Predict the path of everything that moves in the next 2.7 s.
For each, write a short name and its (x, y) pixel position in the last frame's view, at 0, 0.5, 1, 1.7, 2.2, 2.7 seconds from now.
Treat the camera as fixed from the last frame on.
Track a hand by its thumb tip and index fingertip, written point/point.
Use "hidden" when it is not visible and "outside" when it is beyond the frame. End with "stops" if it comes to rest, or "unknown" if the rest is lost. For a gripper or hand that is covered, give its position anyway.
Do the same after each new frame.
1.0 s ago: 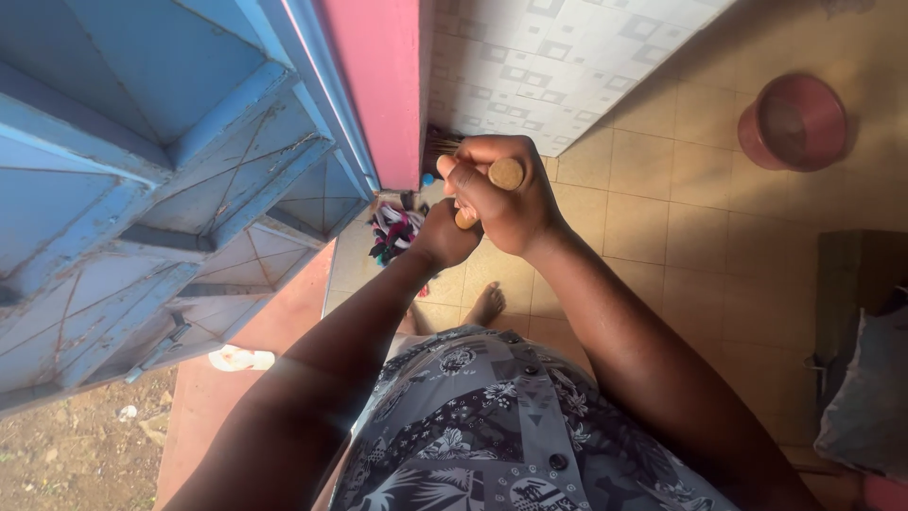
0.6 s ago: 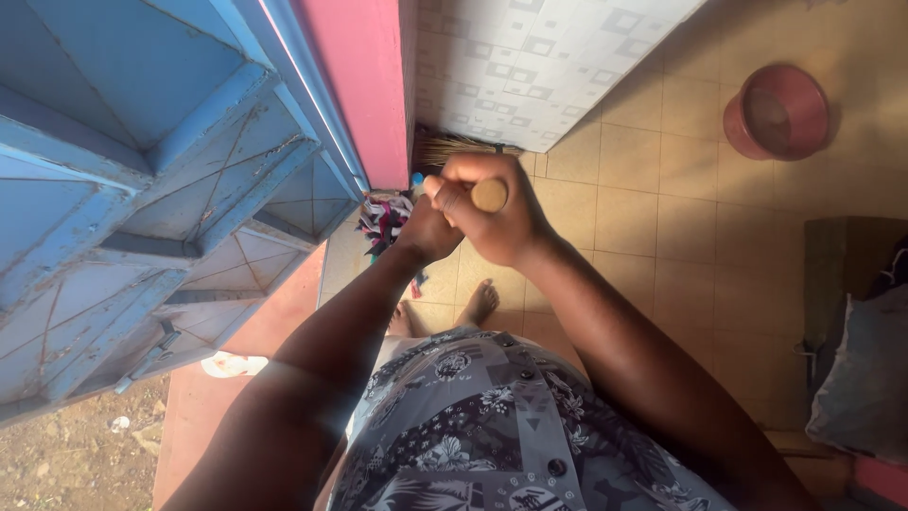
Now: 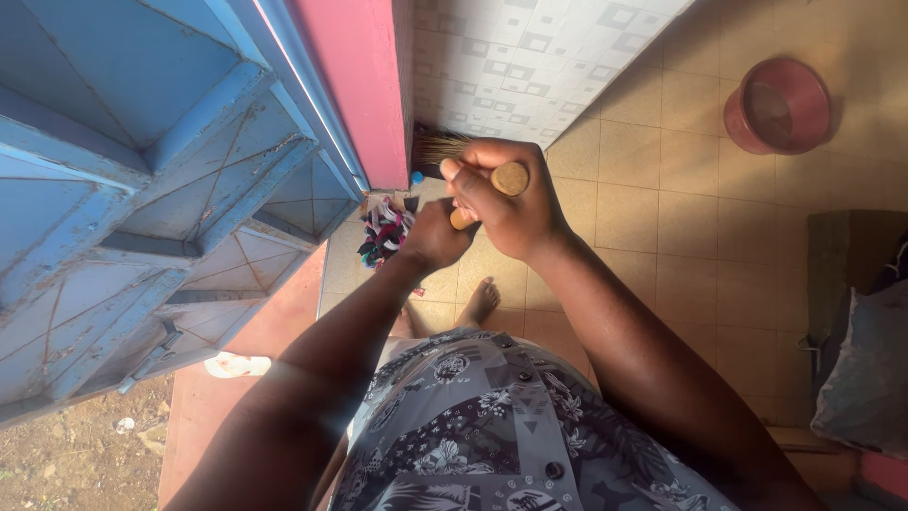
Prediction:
right hand: (451, 168)/(461, 196) (454, 178)/(464, 206) (452, 186)/(463, 209) (460, 153)/(471, 183) (461, 145)/(471, 180) (448, 156)/(460, 185)

